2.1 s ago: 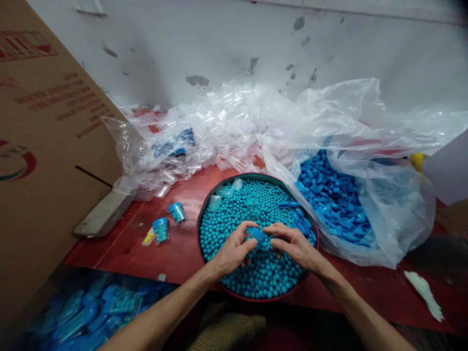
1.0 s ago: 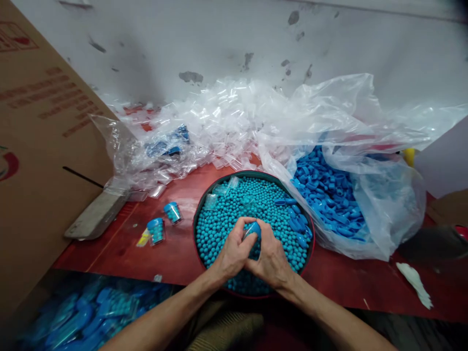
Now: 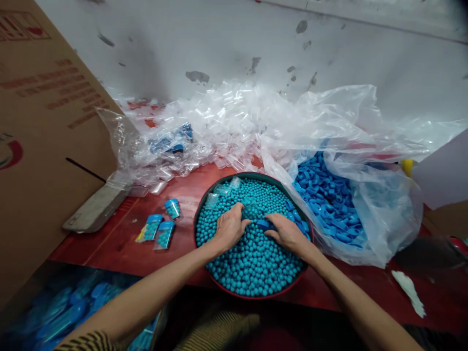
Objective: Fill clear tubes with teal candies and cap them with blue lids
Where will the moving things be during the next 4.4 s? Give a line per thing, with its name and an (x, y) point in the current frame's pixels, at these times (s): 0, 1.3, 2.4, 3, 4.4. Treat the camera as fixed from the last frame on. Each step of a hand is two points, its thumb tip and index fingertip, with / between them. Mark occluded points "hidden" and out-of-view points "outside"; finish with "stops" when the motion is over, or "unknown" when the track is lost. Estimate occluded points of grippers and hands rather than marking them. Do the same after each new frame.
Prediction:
clear candy tube: hidden (246, 223) (251, 236) (256, 242) (167, 214)
blue lid: (263, 224) (261, 212) (254, 227) (256, 227) (160, 210)
left hand: (249, 221)/(244, 210) (252, 222)/(252, 217) (258, 229)/(258, 220) (262, 234)/(262, 222) (247, 214)/(258, 204)
right hand: (268, 230)/(266, 218) (269, 218)/(261, 213) (270, 233)/(262, 219) (249, 252)/(256, 219) (267, 228)/(267, 225)

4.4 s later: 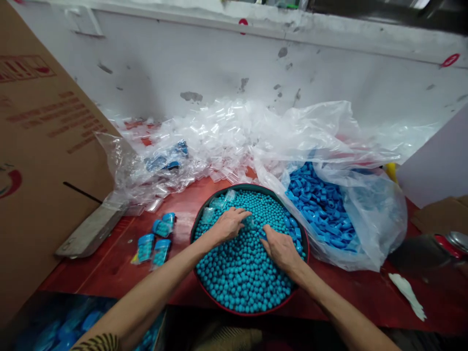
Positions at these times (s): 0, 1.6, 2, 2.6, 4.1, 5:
clear candy tube: (246, 220) (250, 251) (239, 251) (252, 253) (179, 237) (179, 237)
blue lid: (263, 234) (254, 242) (244, 241) (253, 241) (189, 234) (189, 234)
left hand: (243, 226)/(253, 215) (256, 249)/(258, 233) (251, 250)/(251, 226) (255, 245)/(256, 239) (249, 227)/(257, 222) (254, 218)/(255, 214)
right hand: (263, 240)/(263, 236) (267, 253)/(262, 241) unknown

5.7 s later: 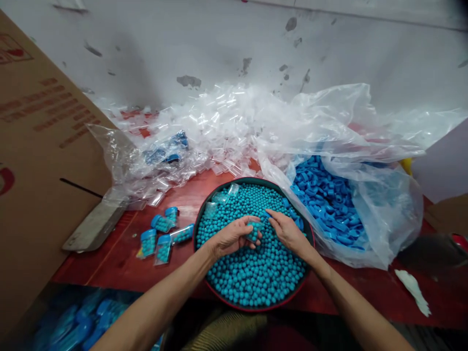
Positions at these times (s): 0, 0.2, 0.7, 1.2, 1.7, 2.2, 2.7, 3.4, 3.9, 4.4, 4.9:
clear candy tube: (253, 231) (247, 231) (254, 229) (251, 231) (257, 232) (259, 230) (260, 233) (262, 236) (258, 242) (258, 240) (261, 247)
blue lid: (268, 215) (267, 212) (261, 220) (262, 226) (262, 221) (263, 218) (263, 221) (263, 225) (260, 232) (257, 228) (259, 234)
left hand: (255, 228)/(259, 222) (254, 229)/(254, 228) (258, 226)/(259, 219) (254, 228)/(253, 223) (261, 230)/(260, 222) (261, 228)/(262, 217) (263, 230)/(263, 219) (266, 232)/(265, 215) (262, 238)/(262, 227) (262, 236)/(262, 218) (267, 238)/(266, 233)
right hand: (271, 218)/(266, 211) (269, 218)/(265, 215) (265, 222)/(261, 217) (265, 225)/(263, 229) (264, 225)/(262, 221) (268, 224)/(264, 220) (268, 226)/(265, 221) (271, 226)/(262, 223) (271, 240)/(262, 231) (252, 263)/(258, 217) (255, 261)/(261, 228)

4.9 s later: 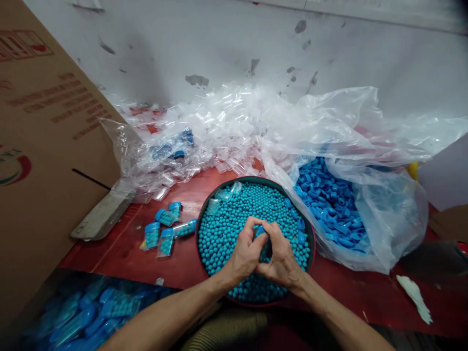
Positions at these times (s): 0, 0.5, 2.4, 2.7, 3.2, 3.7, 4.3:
clear candy tube: (262, 244) (242, 237) (173, 241) stops
blue lid: (260, 231) (243, 227) (182, 232) stops
clear candy tube: (213, 207) (213, 207) hidden hidden hidden (243, 226) (233, 230)
left hand: (269, 235)/(267, 230) (244, 231)/(245, 220) (220, 236)/(227, 224) (239, 231)/(243, 225) (213, 231)/(218, 219) (243, 228)/(245, 216) (229, 236)/(233, 226)

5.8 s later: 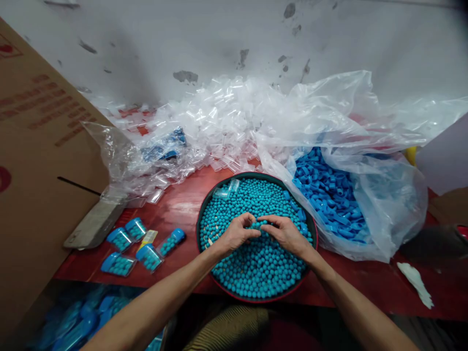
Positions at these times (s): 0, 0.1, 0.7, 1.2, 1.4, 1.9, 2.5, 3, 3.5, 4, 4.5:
clear candy tube: (257, 227) (257, 227) (260, 229) (251, 234) (249, 235) (249, 232) (249, 236) (246, 240) (248, 242) (245, 243) (251, 240)
blue lid: hidden hidden hidden hidden hidden (269, 206) (250, 226) (246, 230) (249, 233) (245, 234) (250, 229)
left hand: (261, 234)/(255, 226) (260, 233)/(254, 226) (259, 233)/(259, 224) (256, 239)/(255, 230) (255, 239)/(255, 230) (252, 234)/(252, 226) (253, 236)/(252, 217) (251, 235)/(252, 222) (253, 237)/(254, 223) (250, 236)/(249, 228) (254, 237)/(254, 217)
right hand: (263, 226)/(258, 222) (263, 226)/(258, 222) (271, 229)/(265, 224) (261, 241)/(254, 235) (278, 210)/(276, 211) (273, 211)/(271, 210) (262, 233)/(254, 229) (259, 238)/(252, 235) (262, 239)/(255, 233) (258, 241)/(251, 234) (249, 253)/(250, 221)

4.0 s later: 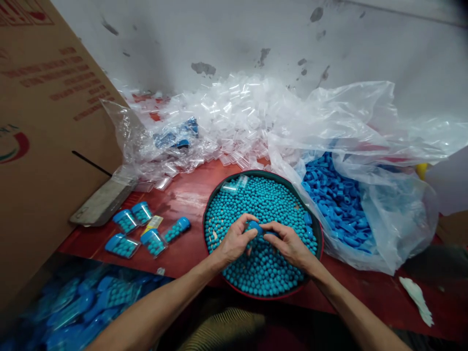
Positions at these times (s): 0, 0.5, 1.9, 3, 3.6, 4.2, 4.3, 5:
clear candy tube: (254, 238) (260, 236) (202, 224) (166, 215) stops
blue lid: (254, 229) (261, 224) (207, 215) (172, 206) stops
clear candy tube: (230, 187) (230, 187) (230, 187) hidden hidden (274, 226) (275, 226) (263, 227)
left hand: (259, 231)/(258, 224) (264, 233)/(264, 213) (210, 219)/(211, 209) (223, 207)/(228, 202) (277, 232)/(281, 223) (282, 226)/(279, 218) (280, 225)/(278, 216) (266, 227)/(265, 217)
right hand: (267, 237)/(260, 230) (258, 248)/(260, 217) (266, 241)/(266, 215) (287, 228)/(280, 220) (289, 219)/(282, 212) (292, 221)/(284, 214) (289, 222)/(280, 217) (307, 217)/(301, 217)

